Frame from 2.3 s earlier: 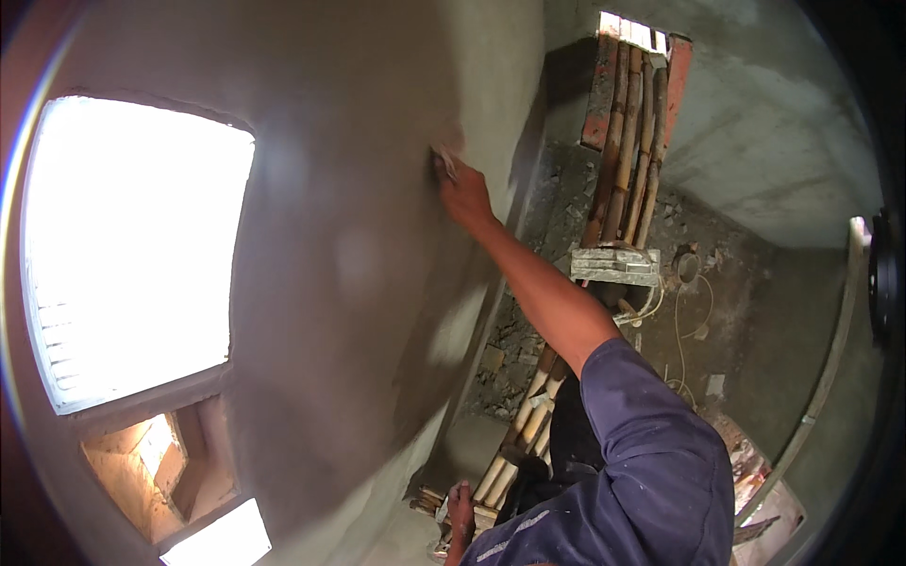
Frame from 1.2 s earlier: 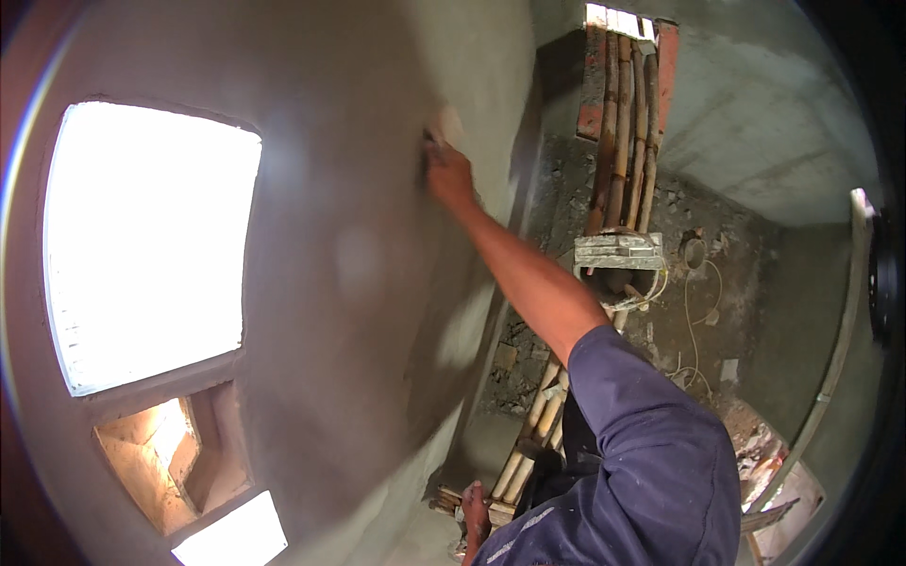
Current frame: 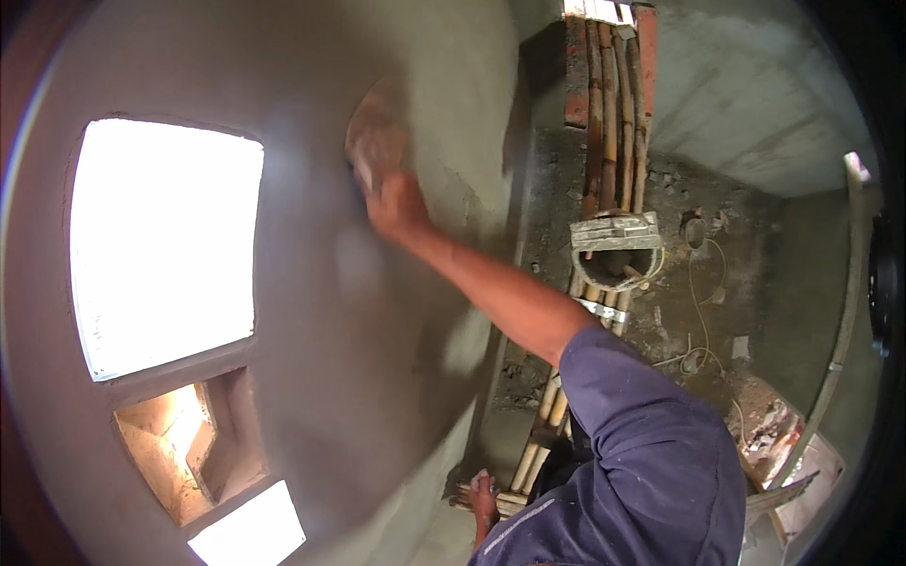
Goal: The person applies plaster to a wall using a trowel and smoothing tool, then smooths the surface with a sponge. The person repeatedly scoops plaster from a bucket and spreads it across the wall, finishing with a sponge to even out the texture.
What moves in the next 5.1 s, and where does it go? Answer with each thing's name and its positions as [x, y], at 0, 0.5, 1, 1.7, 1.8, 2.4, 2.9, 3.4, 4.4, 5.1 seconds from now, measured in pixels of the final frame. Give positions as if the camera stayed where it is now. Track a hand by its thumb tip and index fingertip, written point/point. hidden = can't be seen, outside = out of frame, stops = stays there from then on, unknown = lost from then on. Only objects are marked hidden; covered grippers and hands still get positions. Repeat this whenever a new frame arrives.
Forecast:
folded brownish smoothing pad: [377, 130] [392, 178] [382, 105] [355, 139] [313, 71] [345, 168] [281, 189] [303, 384] [298, 450] [447, 484]
left hand: [483, 472]/[486, 471] [490, 475]/[494, 475] [485, 479]/[488, 475] [489, 484]/[496, 482] [485, 485]/[492, 483] [485, 487]/[491, 484] [483, 497]/[489, 493] [484, 500]/[487, 496] [481, 509]/[484, 503] [438, 530]/[437, 518]
right hand: [367, 166]/[366, 146] [388, 199]/[380, 174] [370, 160]/[368, 139] [356, 154]/[357, 135] [313, 123]/[314, 96] [365, 203]/[347, 165] [294, 225]/[287, 186] [328, 393]/[306, 368] [331, 437]/[299, 432] [466, 445]/[459, 434]

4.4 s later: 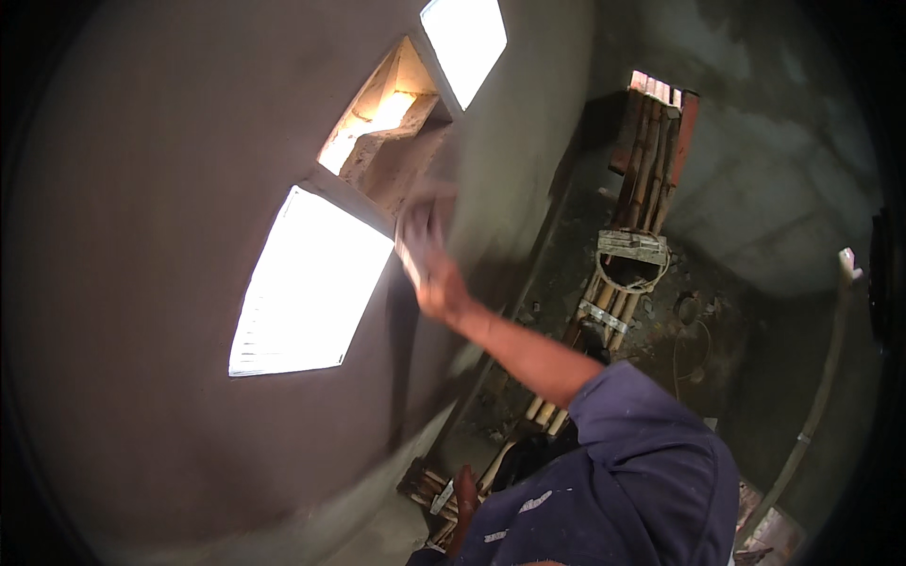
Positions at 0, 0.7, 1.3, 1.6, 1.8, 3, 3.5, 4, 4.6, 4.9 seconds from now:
folded brownish smoothing pad: [425, 219] [506, 342] [470, 424] [493, 388] [489, 375] [404, 165] [422, 152] stops
left hand: [468, 465]/[467, 466] [435, 458]/[434, 448] [463, 390]/[460, 366] [471, 358]/[480, 345] [464, 340]/[471, 331] outside/[238, 561] [447, 438]/[443, 437] [473, 443]/[470, 441] [497, 429]/[495, 436] [507, 421]/[503, 428]
right hand: [420, 260]/[405, 232] [524, 318]/[513, 316] [471, 392]/[462, 383] [483, 379]/[480, 360] [503, 355]/[526, 311] [431, 145]/[448, 158] [594, 323]/[594, 331] [656, 293]/[673, 299] [645, 256]/[655, 241] [654, 266]/[662, 265]

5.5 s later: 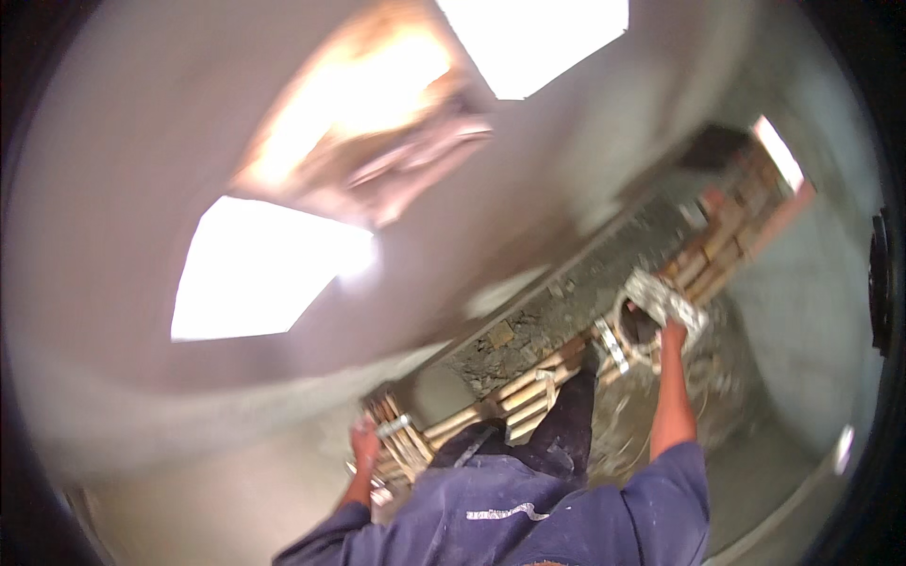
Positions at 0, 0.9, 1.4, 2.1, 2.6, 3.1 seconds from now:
rectangular plastering float: [665, 304] [589, 323] [562, 353] [548, 362] [549, 363] [546, 386]
plaster-stained bucket: [651, 323] [572, 351] [550, 375] [532, 383] [528, 383] [518, 403]
right hand: [667, 314]/[667, 319] [624, 311]/[620, 319] [591, 356]/[589, 360] [555, 371]/[555, 379] [549, 370]/[546, 379] [554, 376]/[555, 378]

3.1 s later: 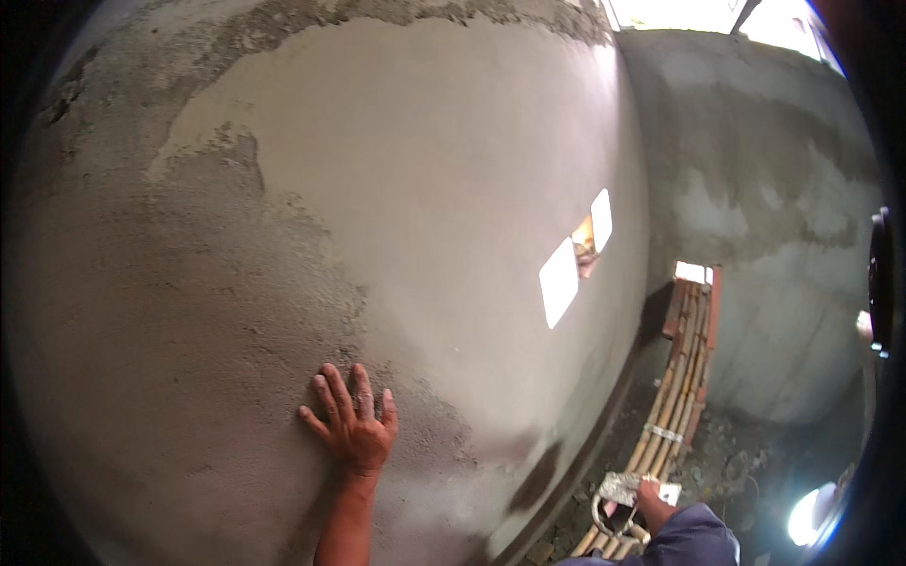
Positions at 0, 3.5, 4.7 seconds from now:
rectangular plastering float: [637, 490] [627, 506] [527, 561]
left hand: [382, 395]/[353, 367] [402, 472]/[376, 453] [521, 548]/[531, 550]
right hand: [639, 475]/[639, 481] [629, 511]/[619, 509] [618, 550]/[621, 548]

